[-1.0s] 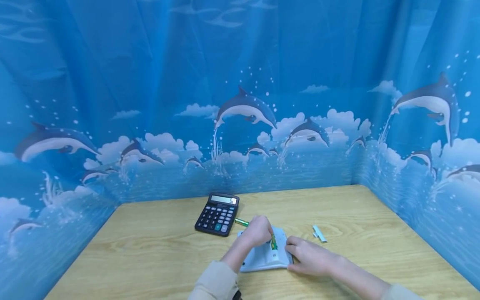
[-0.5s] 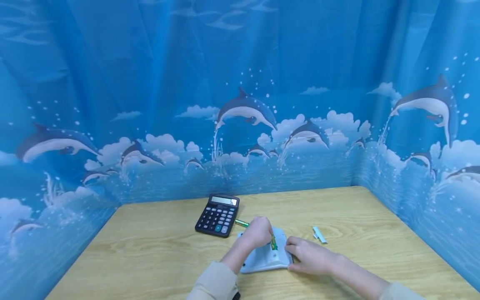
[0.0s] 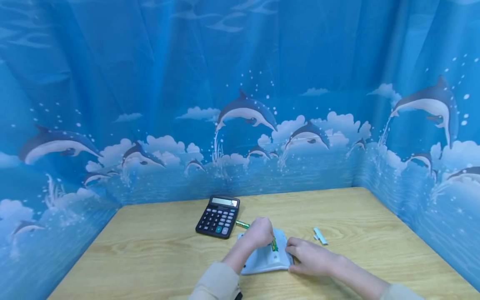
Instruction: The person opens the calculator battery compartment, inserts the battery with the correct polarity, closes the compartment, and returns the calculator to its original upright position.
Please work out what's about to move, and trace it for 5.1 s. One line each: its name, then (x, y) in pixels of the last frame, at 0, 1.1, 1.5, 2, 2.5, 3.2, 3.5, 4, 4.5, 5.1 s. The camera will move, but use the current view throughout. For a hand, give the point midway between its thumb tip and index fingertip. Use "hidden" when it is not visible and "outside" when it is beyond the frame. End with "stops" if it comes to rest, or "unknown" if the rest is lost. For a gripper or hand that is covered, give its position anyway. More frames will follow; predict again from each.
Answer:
light blue battery cover: (320, 236) (320, 236) (320, 236) (320, 236) (319, 234) (319, 238) (320, 238) (307, 235) (292, 236) (278, 239)
left hand: (268, 241) (264, 254) (257, 266) (256, 269) stops
right hand: (286, 260) (287, 260) (289, 257) (307, 234) (315, 236) (319, 239) (317, 241) (305, 236) (289, 237) (275, 241)

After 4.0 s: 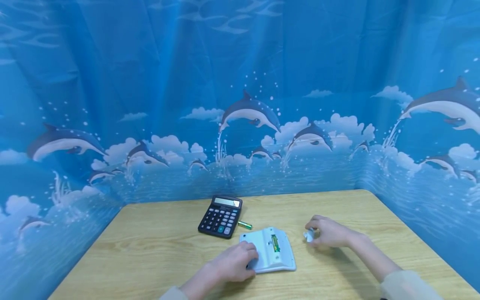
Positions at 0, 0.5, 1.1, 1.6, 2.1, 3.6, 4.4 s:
light blue battery cover: (309, 236) (294, 237) (280, 239) (276, 241) stops
right hand: (307, 237) (291, 238) (277, 241) (274, 244) stops

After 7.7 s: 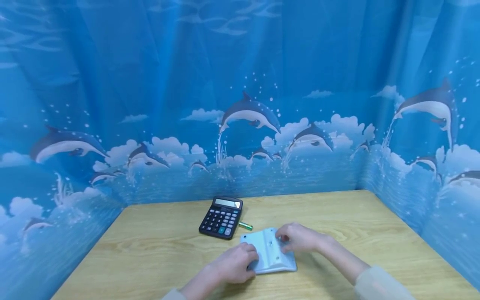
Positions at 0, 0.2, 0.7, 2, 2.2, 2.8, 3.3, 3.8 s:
light blue calculator: (268, 251) (268, 251) (268, 251) (266, 249) (264, 247) (264, 242) (251, 230) (232, 235)
left hand: (257, 270) (257, 270) (253, 269) (248, 263) (246, 260) (244, 249) (230, 237) (212, 245)
right hand: (279, 246) (282, 246) (286, 241) (287, 240) (287, 242) (284, 241) (275, 230) (257, 224)

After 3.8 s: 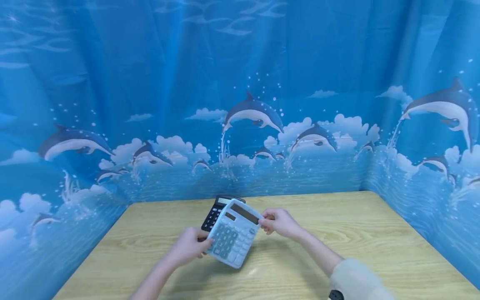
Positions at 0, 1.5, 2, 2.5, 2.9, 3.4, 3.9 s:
light blue calculator: (233, 233) (188, 273) (188, 272) (188, 273) (194, 270) stops
left hand: (214, 244) (170, 266) (169, 268) (171, 265) (182, 243) (197, 227) (202, 222)
right hand: (259, 223) (210, 256) (211, 256) (212, 253) (226, 239) (242, 219) (244, 205)

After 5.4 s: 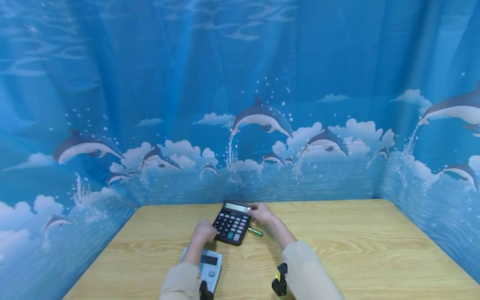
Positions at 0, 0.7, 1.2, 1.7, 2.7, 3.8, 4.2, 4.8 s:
black calculator: (233, 223) (230, 219) (228, 217) (231, 218) (252, 219) (274, 227) (277, 226) (279, 227)
left hand: (211, 234) (206, 229) (202, 223) (206, 219) (228, 216) (250, 224) (253, 225) (256, 227)
right hand: (249, 209) (247, 206) (250, 208) (254, 215) (277, 220) (294, 229) (302, 229) (307, 230)

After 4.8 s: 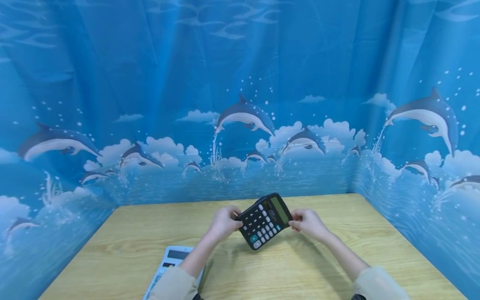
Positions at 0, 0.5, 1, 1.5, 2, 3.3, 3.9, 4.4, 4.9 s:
black calculator: (263, 221) (263, 222) (263, 224) (266, 231) (267, 240) (259, 254) stops
left hand: (241, 222) (240, 225) (240, 231) (244, 243) (247, 254) (238, 273) (237, 275) (240, 274) (245, 270)
right hand: (289, 224) (289, 225) (290, 226) (287, 227) (286, 233) (272, 242) stops

